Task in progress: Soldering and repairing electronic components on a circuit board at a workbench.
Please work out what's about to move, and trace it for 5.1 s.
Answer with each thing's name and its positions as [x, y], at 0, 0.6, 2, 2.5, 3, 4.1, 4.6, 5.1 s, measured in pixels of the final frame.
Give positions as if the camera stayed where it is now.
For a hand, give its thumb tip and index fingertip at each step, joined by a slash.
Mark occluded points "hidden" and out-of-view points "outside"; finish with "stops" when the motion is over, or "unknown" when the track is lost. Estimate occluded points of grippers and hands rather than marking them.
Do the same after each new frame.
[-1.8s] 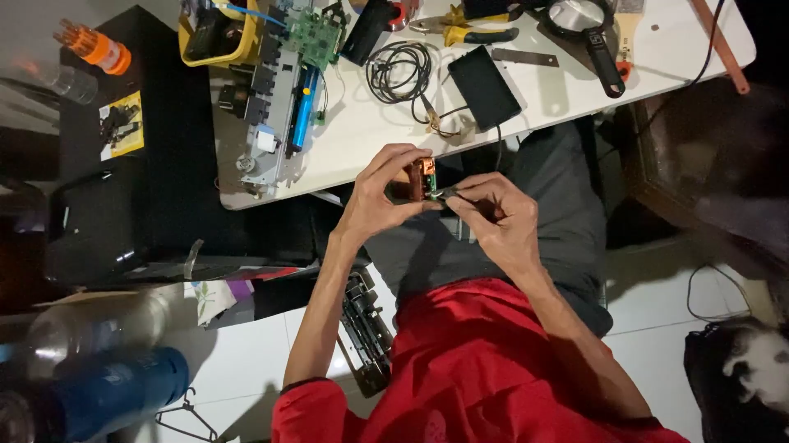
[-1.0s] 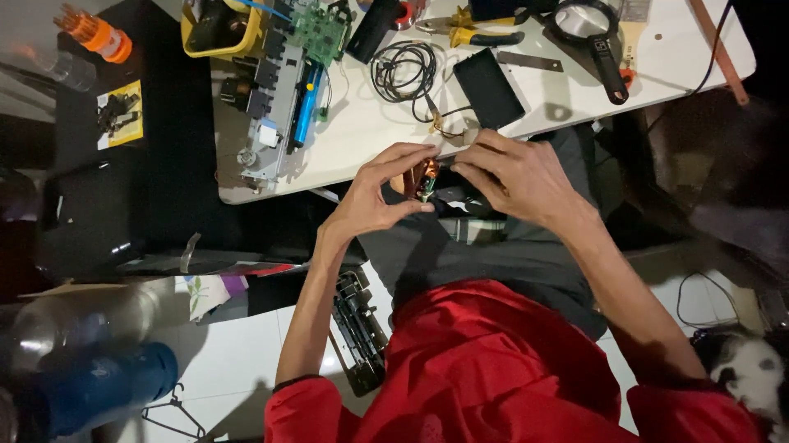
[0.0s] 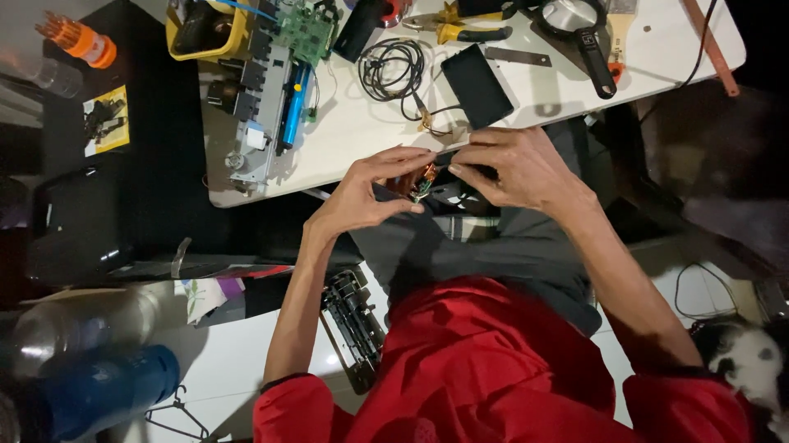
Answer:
small green circuit board with orange-brown body: [417, 181] [418, 181] [417, 182] [416, 182] [418, 181] [436, 180] [436, 177] [411, 163]
small screwdriver with amber handle: [445, 159] [446, 158] [444, 162] [444, 185] [453, 191] [474, 199] [478, 195] [468, 165]
left hand: [425, 208]/[435, 155] [424, 210]/[438, 158] [423, 207]/[438, 155] [422, 210]/[435, 157] [425, 208]/[441, 156] [431, 205]/[447, 158] [437, 199]/[446, 155] [426, 174]/[427, 154]
right hand: [454, 164]/[455, 171] [446, 168]/[459, 172] [438, 180]/[464, 179] [441, 187]/[439, 176] [446, 190]/[444, 184] [458, 196]/[459, 192] [460, 188]/[462, 181] [455, 161]/[457, 156]

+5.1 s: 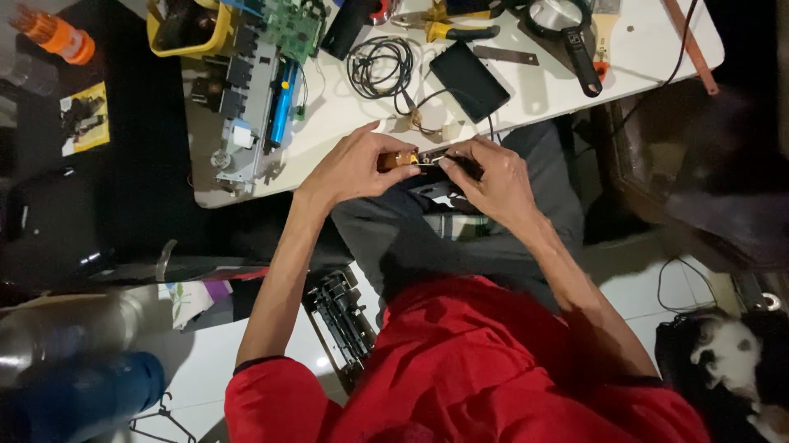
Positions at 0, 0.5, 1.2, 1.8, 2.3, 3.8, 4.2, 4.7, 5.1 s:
small green circuit board with orange-brown body: [402, 161] [400, 145] [407, 140] [404, 143] [396, 137] [377, 132] stops
small screwdriver with amber handle: [459, 162] [454, 146] [460, 132] [448, 125] [441, 88] hidden hidden hidden hidden
blue desoldering pump: [282, 105] [282, 105] [282, 105] [282, 105] [282, 105] [282, 105] [282, 105] [287, 74] [287, 95]
left hand: [417, 172]/[418, 152] [414, 158]/[419, 136] [412, 133]/[414, 121] [405, 154]/[404, 131] [395, 131]/[397, 112] [391, 155]/[364, 98] [294, 121]/[286, 102] [298, 126]/[289, 102] [301, 152]/[303, 168]
right hand: [446, 159]/[448, 154] [443, 148]/[447, 142] [448, 136]/[450, 128] [452, 135]/[447, 115] [437, 96]/[437, 73] [491, 61]/[489, 56] [483, 53]/[466, 25] [483, 40]/[475, 25] [485, 52]/[480, 37]

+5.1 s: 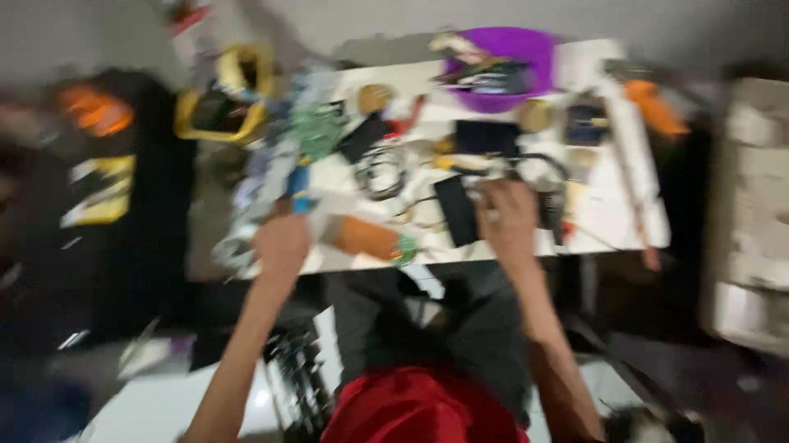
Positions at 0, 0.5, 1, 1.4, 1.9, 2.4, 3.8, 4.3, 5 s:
blue desoldering pump: [300, 187] [292, 240] [292, 189] [326, 172] [325, 187] stops
orange soldering iron: [648, 103] [648, 103] [640, 97] [686, 130] [660, 215] [662, 249] [490, 260] [472, 273] [458, 269]
red solder wire spool: [394, 129] [394, 129] [394, 129] [394, 129] [394, 129] [398, 126] [449, 277] [416, 295] [384, 296]
left hand: [299, 229]/[298, 244] [286, 261]/[282, 244] [310, 215]/[299, 197] [321, 198]/[319, 183] [379, 149]/[388, 129] [398, 137]/[399, 128] [466, 287]/[447, 263] [436, 287]/[438, 283] [412, 281]/[413, 285]
right hand: [480, 197]/[478, 187] [579, 143]/[621, 117] [648, 96]/[657, 98] [702, 138]/[700, 127] [680, 241]/[676, 221] [698, 278]/[677, 254] [485, 290]/[514, 276] [488, 294]/[511, 273] [498, 279]/[510, 255]

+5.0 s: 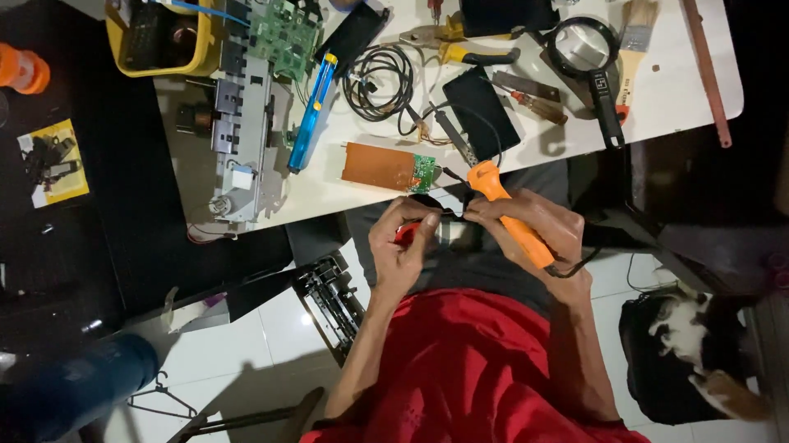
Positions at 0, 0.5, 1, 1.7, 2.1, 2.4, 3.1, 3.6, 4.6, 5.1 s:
orange soldering iron: [492, 191] [580, 160] [540, 170] [522, 165] stops
red solder wire spool: [407, 234] [374, 180] [385, 175] stops
left hand: [437, 212]/[439, 216] [399, 162]/[395, 165] [412, 155]/[407, 159] stops
right hand: [545, 196]/[556, 163] [601, 179]/[587, 145] [562, 160]/[545, 165] [535, 155]/[520, 161] [531, 156]/[520, 161] [532, 155]/[520, 167] [533, 153]/[517, 164] [529, 152]/[516, 172] stops

